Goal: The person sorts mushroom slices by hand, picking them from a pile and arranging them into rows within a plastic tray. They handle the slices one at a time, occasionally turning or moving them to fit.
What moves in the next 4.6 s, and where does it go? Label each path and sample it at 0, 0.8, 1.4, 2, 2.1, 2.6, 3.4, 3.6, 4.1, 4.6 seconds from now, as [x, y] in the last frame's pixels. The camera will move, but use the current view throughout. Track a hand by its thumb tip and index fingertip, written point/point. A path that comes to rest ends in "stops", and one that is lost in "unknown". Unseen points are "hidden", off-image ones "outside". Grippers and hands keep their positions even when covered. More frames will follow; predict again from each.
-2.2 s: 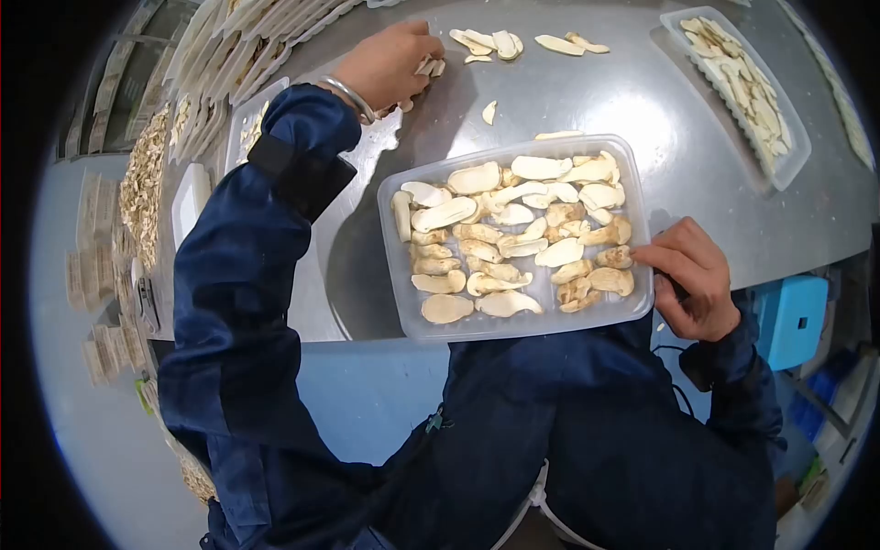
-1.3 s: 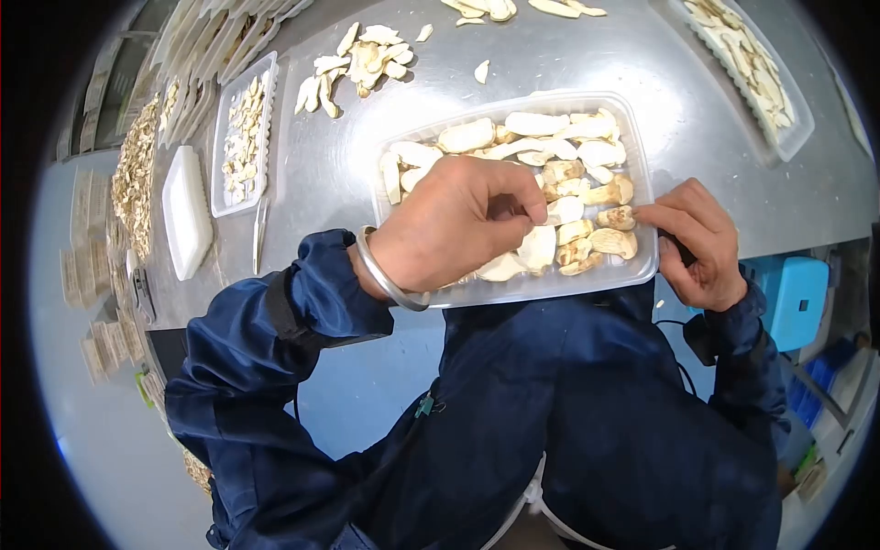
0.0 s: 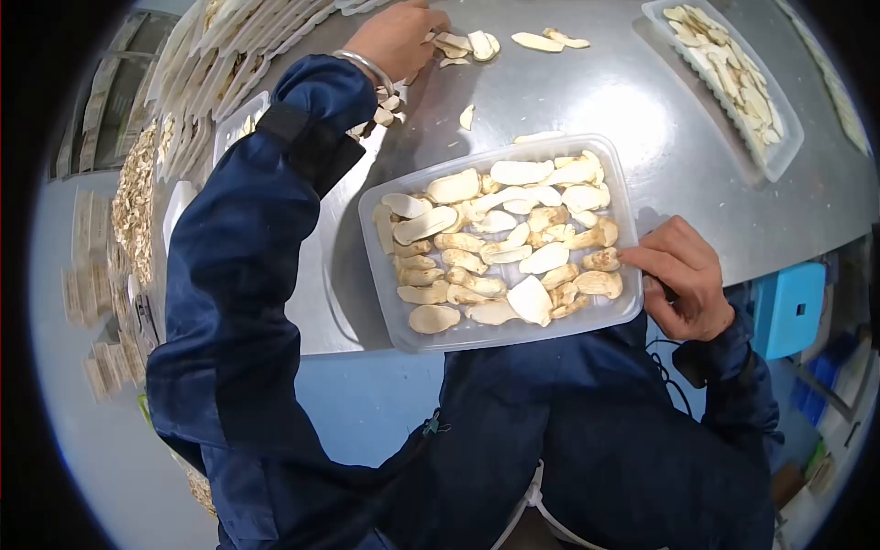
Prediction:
capped mushroom slice: [483, 45] [431, 58] [433, 320] stops
oblong cream mushroom slice: hidden hidden hidden hidden hidden [360, 114] [425, 298] [424, 300] [419, 305] [419, 305]
left hand: [431, 42]/[431, 37] [427, 61]/[421, 56] [408, 316]/[415, 307] [356, 244]/[361, 231] [303, 168]/[305, 155] [366, 123]/[346, 115] [396, 298]/[397, 290] [397, 303]/[398, 296] [341, 218]/[337, 211] [330, 148]/[311, 160]

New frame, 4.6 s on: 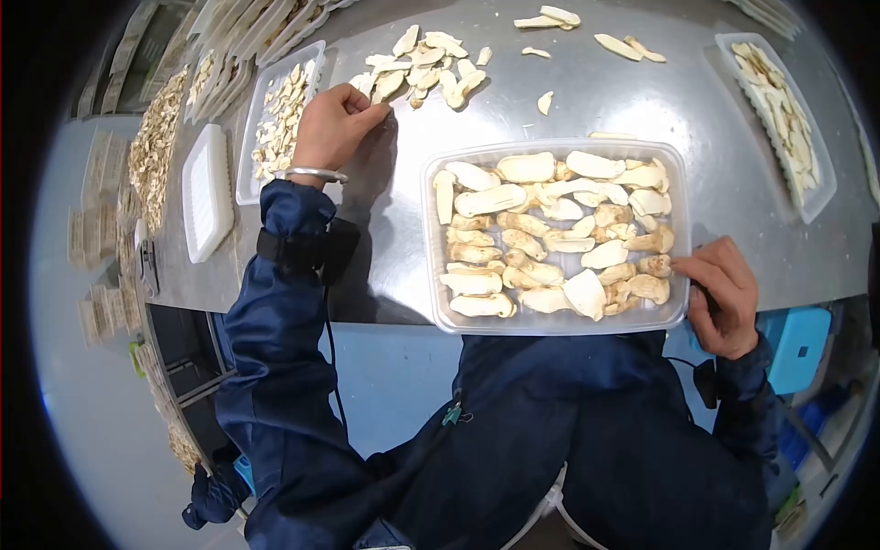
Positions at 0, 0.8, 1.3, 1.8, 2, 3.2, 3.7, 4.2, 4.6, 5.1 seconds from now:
long curved mushroom slice: [377, 99] [467, 252] stops
short white mushroom slice: [364, 95] [364, 95] [368, 84] [464, 219] [474, 207] hidden [464, 228] stops
tapered oval mushroom slice: [352, 93] [352, 93] [352, 93] [352, 93] [352, 93] [534, 201] [521, 221] stops
long white mushroom slice: hidden [470, 83] [470, 83] [470, 83] [470, 83] [470, 83] [470, 83] [469, 79] [520, 129] [582, 207]
left hand: [388, 107]/[364, 117] [447, 263]/[435, 238] [370, 100]/[352, 101] [428, 210]/[436, 202] [441, 218]/[446, 208] [520, 202]/[521, 193] [449, 104]/[448, 92] [459, 93]/[452, 81] [593, 203]/[584, 192] [501, 11]/outside

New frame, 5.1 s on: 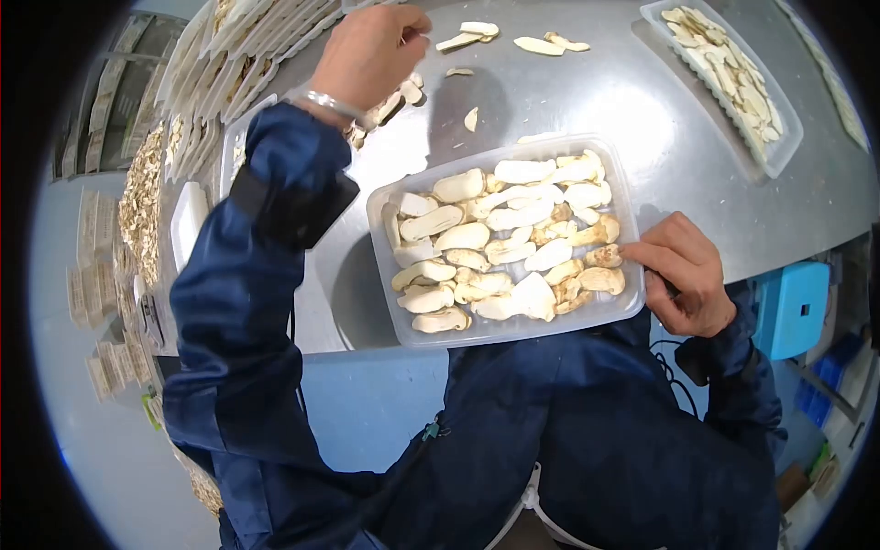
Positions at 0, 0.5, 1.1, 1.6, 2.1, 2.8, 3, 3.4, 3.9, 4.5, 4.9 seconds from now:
long mushroom slice with flared cap: [461, 41] [464, 27] [597, 220] [607, 290] [607, 286] [597, 287] stops
long flat cream mushroom slice: [539, 47] [539, 47] [539, 47] [539, 47] [539, 47] [543, 47] [532, 56] [608, 238] [606, 251] [599, 250] [599, 250]
oblong white mushroom slice: [478, 29] [478, 29] [478, 29] [478, 29] [478, 29] [478, 29] [478, 29] [478, 29] [478, 29] [478, 24] [506, 58]
left hand: [416, 41]/[414, 26] [437, 41]/[436, 32] [567, 216]/[575, 206] [580, 283]/[592, 276] [578, 286]/[584, 271] [519, 46]/[521, 34] [515, 52]/[511, 40] [588, 233]/[593, 232] [587, 242]/[589, 233] [467, 29]/[462, 14] [486, 61]/[483, 58]
right hand: [657, 274]/[629, 247] [658, 274]/[632, 249] [659, 274]/[635, 232] [661, 268]/[643, 226] [660, 268]/[641, 228] [659, 278]/[636, 246] [659, 275]/[635, 241] [661, 268]/[642, 224] stops

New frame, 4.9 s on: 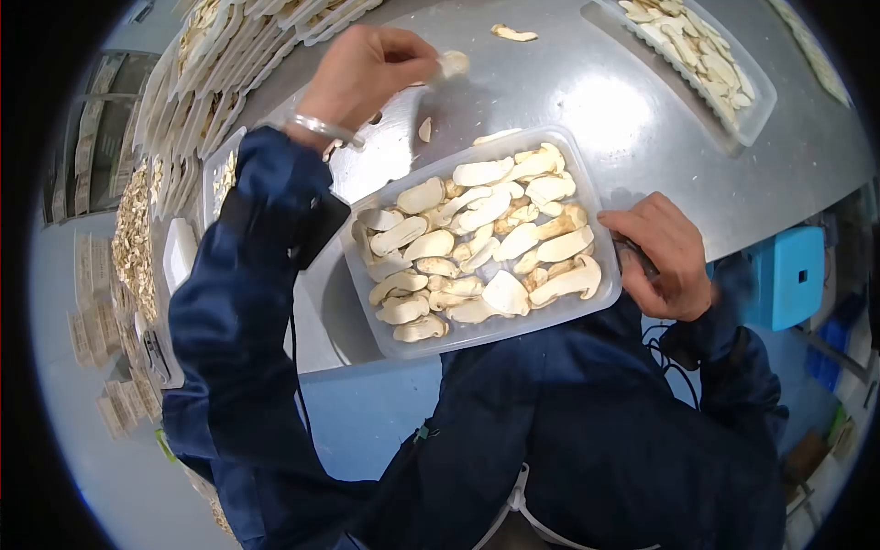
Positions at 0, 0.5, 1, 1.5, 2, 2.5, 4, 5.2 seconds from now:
oblong white mushroom slice: [451, 65] [559, 209] [552, 212] stops
slim brown-edged mushroom slice: [514, 33] [514, 33] [514, 33] [507, 36] [496, 133] hidden [497, 236] [497, 236]
left hand: [430, 71]/[428, 68] [541, 205]/[539, 197] [478, 20]/[486, 10] [498, 39]/[478, 35] [469, 138]/[470, 130] [486, 242]/[490, 231] [361, 117]/[359, 107] [440, 260]/[446, 234]

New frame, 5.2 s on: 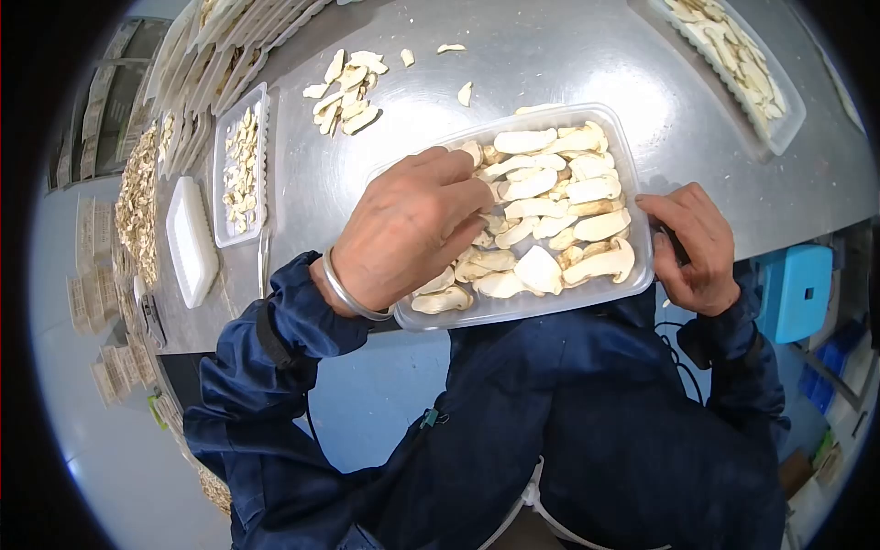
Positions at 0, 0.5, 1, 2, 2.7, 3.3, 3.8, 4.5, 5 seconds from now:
narrow cream mushroom slice: [362, 120] [362, 120] [363, 116] hidden [468, 238] stops
small rounded mushroom slice: hidden hidden hidden hidden [360, 106] hidden hidden [513, 188] [513, 188]
small pale mushroom slice: hidden hidden hidden hidden hidden hidden hidden [354, 72] [389, 65]
left hand: [474, 227]/[485, 199] [515, 246]/[511, 236] [353, 113]/[354, 102] [462, 239]/[457, 227] [351, 114]/[343, 107] [418, 183]/[411, 168] [494, 210]/[491, 203] [353, 78]/[344, 65] [377, 75]/[378, 65]

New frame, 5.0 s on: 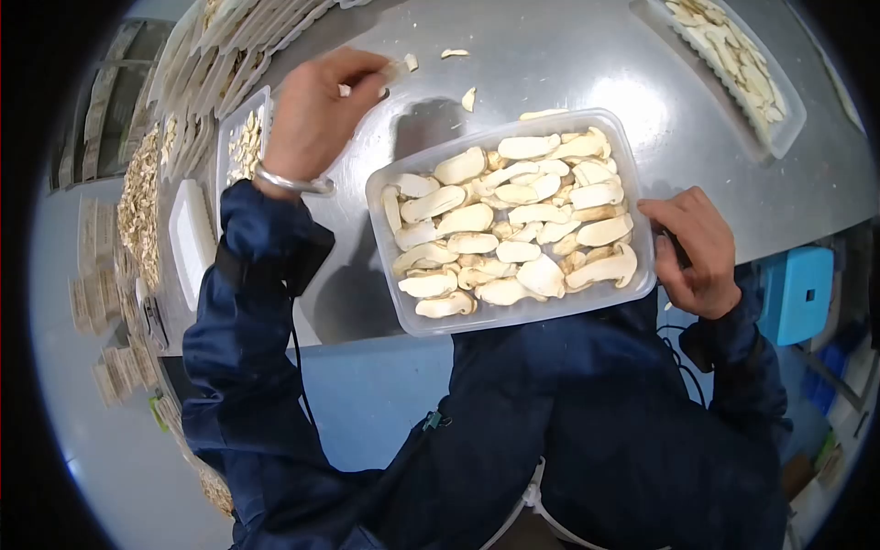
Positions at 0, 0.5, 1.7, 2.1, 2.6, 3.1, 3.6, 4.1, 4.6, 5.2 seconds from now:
small pale mushroom slice: [393, 70] [569, 261] [558, 260] stops
slender pale mushroom slice: [335, 71] [335, 71] [341, 63] [407, 162] [425, 174] [417, 178] stops
thin white mushroom slice: hidden [367, 98] [367, 98] [367, 98] [367, 98] [371, 90] [416, 131] [463, 180] [434, 227] hidden
left hand: [381, 80]/[383, 70] [556, 260]/[551, 249] [341, 69]/[330, 65] [389, 168]/[387, 154] [409, 192]/[408, 183] [356, 103]/[351, 92] [395, 130]/[393, 129] [444, 187]/[439, 185] [417, 222]/[410, 219] [465, 269]/[458, 259]

